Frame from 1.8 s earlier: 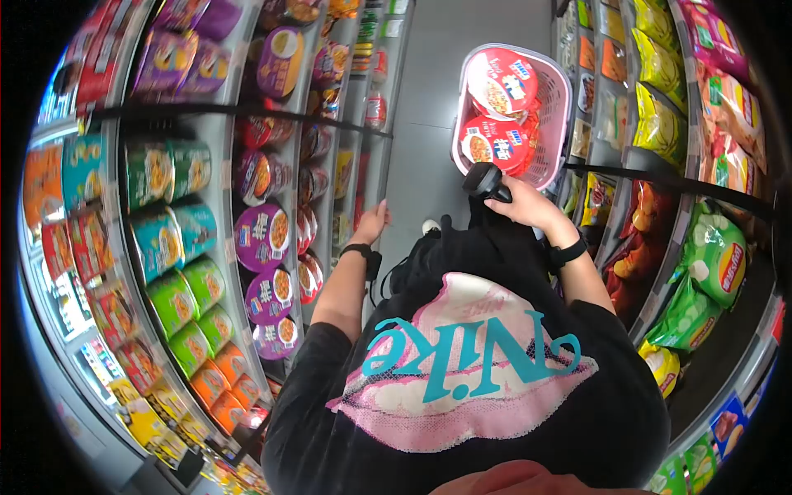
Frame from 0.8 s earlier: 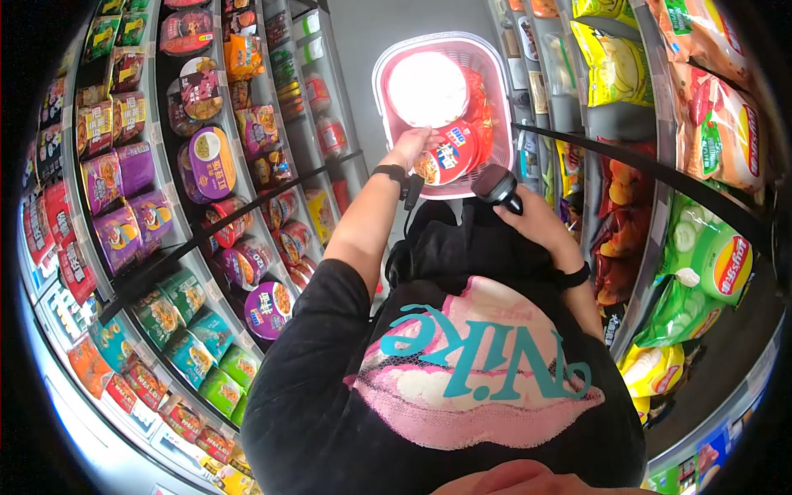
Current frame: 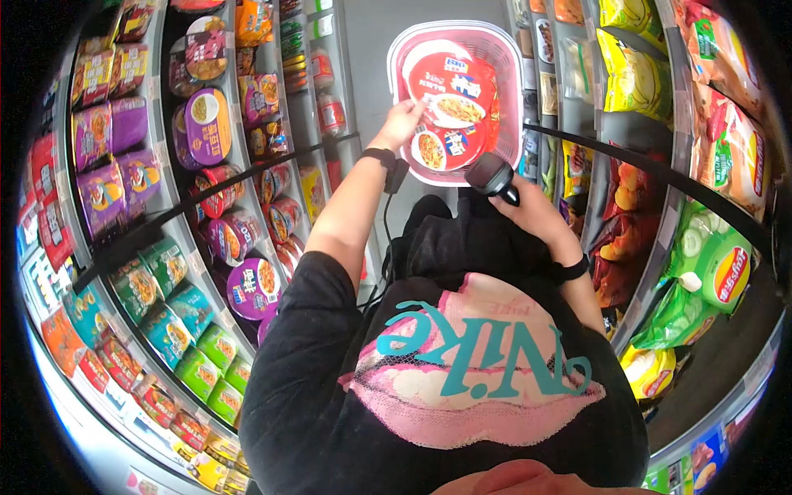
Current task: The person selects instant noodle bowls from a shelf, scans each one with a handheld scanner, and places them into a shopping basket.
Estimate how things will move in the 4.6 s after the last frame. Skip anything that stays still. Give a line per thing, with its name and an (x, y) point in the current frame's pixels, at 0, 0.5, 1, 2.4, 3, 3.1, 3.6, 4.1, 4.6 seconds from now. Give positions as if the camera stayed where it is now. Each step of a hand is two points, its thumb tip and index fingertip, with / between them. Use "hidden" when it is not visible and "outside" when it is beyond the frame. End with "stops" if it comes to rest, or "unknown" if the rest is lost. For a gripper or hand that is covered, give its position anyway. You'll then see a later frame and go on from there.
black handheld barcode scanner: (493, 177) (434, 234) (402, 301) (400, 315) (403, 310) (405, 309) (404, 299) (420, 246) (484, 193)
red instant noodle bowl: (452, 95) (408, 211) (366, 317) (336, 328) (336, 324) (335, 323) (294, 260) stops
left hand: (429, 101)/(429, 113) (395, 228)/(399, 226) (376, 324)/(389, 320) (343, 325)/(350, 318) (341, 320)/(348, 314) (342, 319)/(350, 311) (356, 306)/(363, 300) (372, 254)/(378, 252) (433, 169)/(434, 178)
right hand: (493, 202)/(503, 184) (447, 258)/(440, 232) (416, 315)/(408, 295) (411, 331)/(408, 312) (413, 326)/(415, 308) (415, 325)/(417, 306) (415, 316)/(414, 294) (430, 268)/(438, 242) (485, 220)/(491, 200)

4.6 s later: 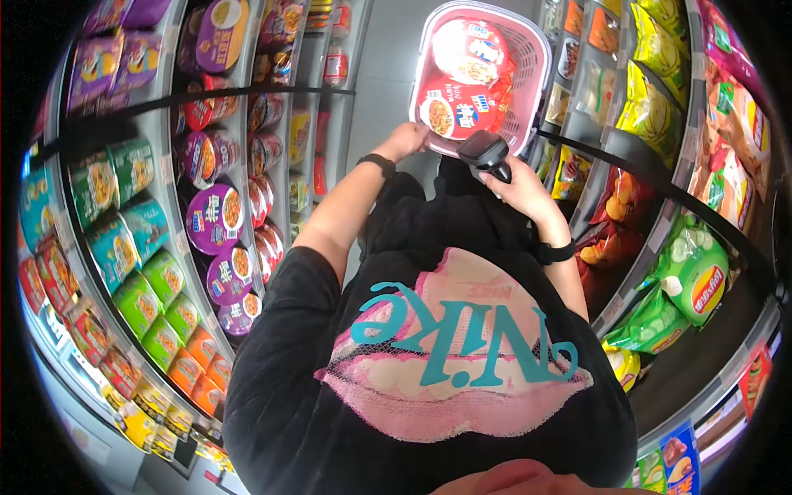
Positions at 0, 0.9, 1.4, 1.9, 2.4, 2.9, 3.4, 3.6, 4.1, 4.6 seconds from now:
black handheld barcode scanner: (486, 152) (503, 141) (503, 139) (505, 135) (500, 137) (501, 139) (464, 169) (445, 189) (385, 262) (381, 279)
red instant noodle bowl: (455, 110) (463, 104) (469, 107) (477, 104) (482, 108) (481, 111) (445, 133) (407, 159) (330, 276) (309, 293)
left hand: (430, 126)/(427, 137) (459, 128)/(465, 139) (443, 108)/(427, 116) (444, 104)/(443, 124) (456, 105)/(450, 125) (457, 112)/(451, 126) (429, 147)/(436, 162) (397, 175)/(406, 183) (334, 286)/(344, 287) (316, 299)/(323, 297)
right hand: (484, 178)/(490, 162) (497, 163)/(507, 154) (499, 159)/(509, 151) (500, 157)/(511, 149) (499, 159)/(507, 150) (498, 161)/(506, 148) (463, 195)/(473, 181) (446, 216)/(456, 203) (393, 282)/(400, 264) (391, 299)/(396, 281)

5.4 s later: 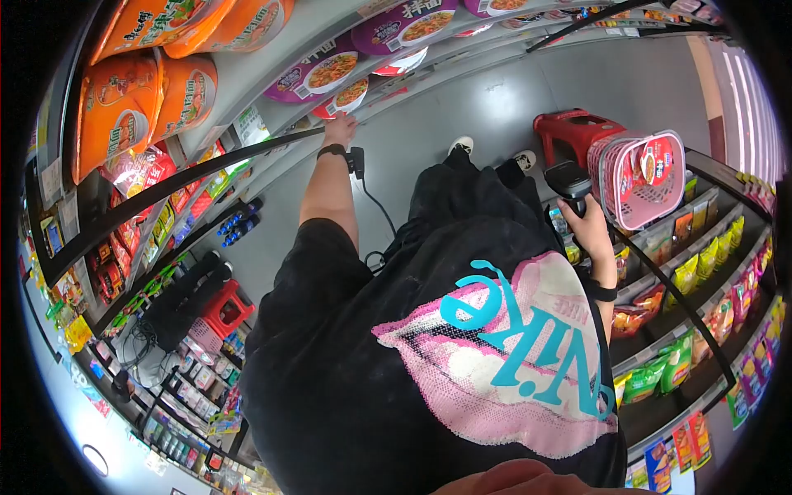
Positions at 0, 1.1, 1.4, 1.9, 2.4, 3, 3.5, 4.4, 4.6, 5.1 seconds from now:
red instant noodle bowl: (342, 98) (339, 96) (338, 95) (337, 83) stops
left hand: (338, 111)/(346, 112) (359, 117)/(337, 90) (359, 109)/(341, 95) (363, 67)/(372, 72) (370, 60)/(380, 66) (366, 55)/(379, 54) (369, 56)/(378, 60) (372, 49)/(383, 50) (373, 45)/(385, 45) (372, 41)/(387, 40)

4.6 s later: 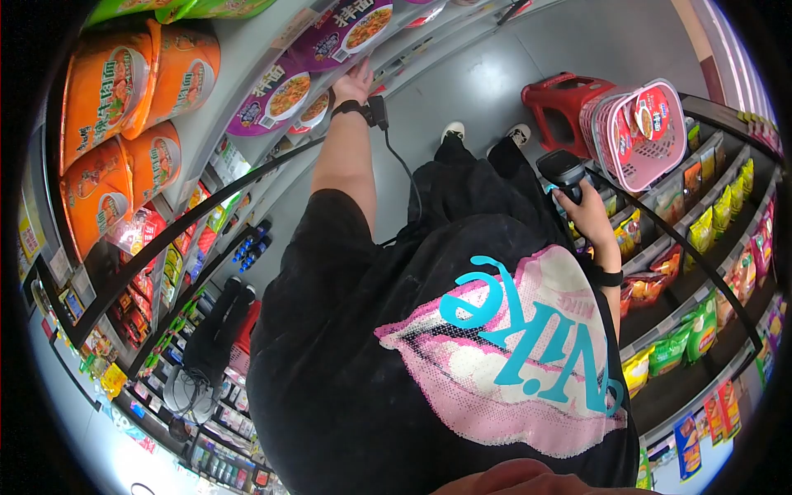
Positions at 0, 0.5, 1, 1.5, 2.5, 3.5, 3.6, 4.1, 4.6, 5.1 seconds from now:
black handheld barcode scanner: (562, 171) (560, 173) (560, 173) (565, 170) (645, 149) (636, 143) (635, 143) (632, 141) (627, 141) (639, 140)
left hand: (336, 62)/(349, 58) (334, 58)/(349, 53) (336, 59)/(347, 53) (349, 61)/(362, 60) (420, 97)/(414, 100) (480, 113)/(464, 107) (491, 111)/(473, 104) (513, 91)/(497, 83) stops
right hand: (558, 193)/(567, 184) (557, 194)/(566, 185) (556, 195)/(566, 185) (561, 191)/(571, 186) (639, 150)/(637, 157) (644, 140)/(634, 144) (642, 141)/(633, 146) (628, 138)/(624, 150) (620, 140)/(614, 147) (628, 146)/(639, 156)

